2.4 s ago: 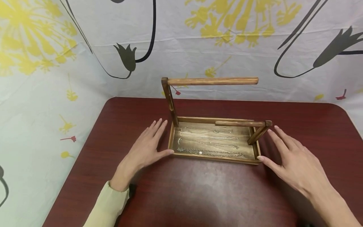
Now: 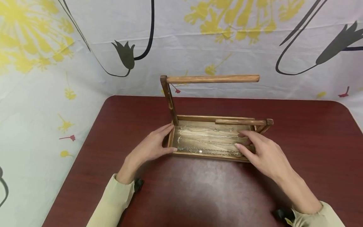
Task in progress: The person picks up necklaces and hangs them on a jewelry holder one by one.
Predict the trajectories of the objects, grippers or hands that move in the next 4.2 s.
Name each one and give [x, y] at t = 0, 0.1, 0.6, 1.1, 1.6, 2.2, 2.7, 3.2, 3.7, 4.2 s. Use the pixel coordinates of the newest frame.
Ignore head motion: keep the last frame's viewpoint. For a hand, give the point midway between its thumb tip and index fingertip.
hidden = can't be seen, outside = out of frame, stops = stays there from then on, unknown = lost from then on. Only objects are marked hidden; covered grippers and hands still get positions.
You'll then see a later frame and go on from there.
right hand: [241, 139] [240, 138] [235, 135] [232, 133] [228, 131] [223, 130] stops

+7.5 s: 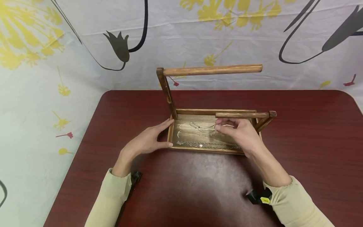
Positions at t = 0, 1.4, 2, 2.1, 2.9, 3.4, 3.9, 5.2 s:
thin chain necklace with small pendant: [209, 127] [211, 129] [214, 131] [216, 132] [231, 120] [240, 115] [250, 108] [285, 104]
right hand: [219, 125] [220, 126] [223, 124] [226, 123] [249, 108] [263, 101] [272, 95] [314, 80]

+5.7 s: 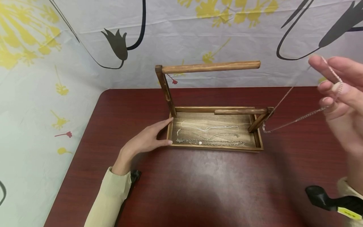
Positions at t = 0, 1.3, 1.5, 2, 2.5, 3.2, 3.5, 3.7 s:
thin chain necklace with small pendant: [296, 101] [305, 99] [299, 96] [280, 91] [268, 87] [259, 77] [252, 73] [251, 71]
right hand: [335, 73] [339, 71] [332, 68] [311, 60] [293, 57] [278, 48] [271, 43] [268, 41]

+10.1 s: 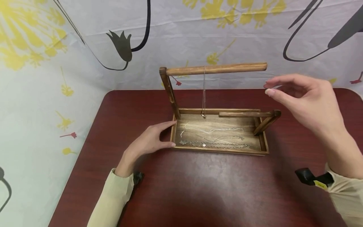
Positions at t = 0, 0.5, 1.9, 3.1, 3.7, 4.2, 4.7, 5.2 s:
right hand: [272, 89] [272, 102] [258, 126] [243, 129] [239, 127] [237, 127] [235, 127] [231, 127]

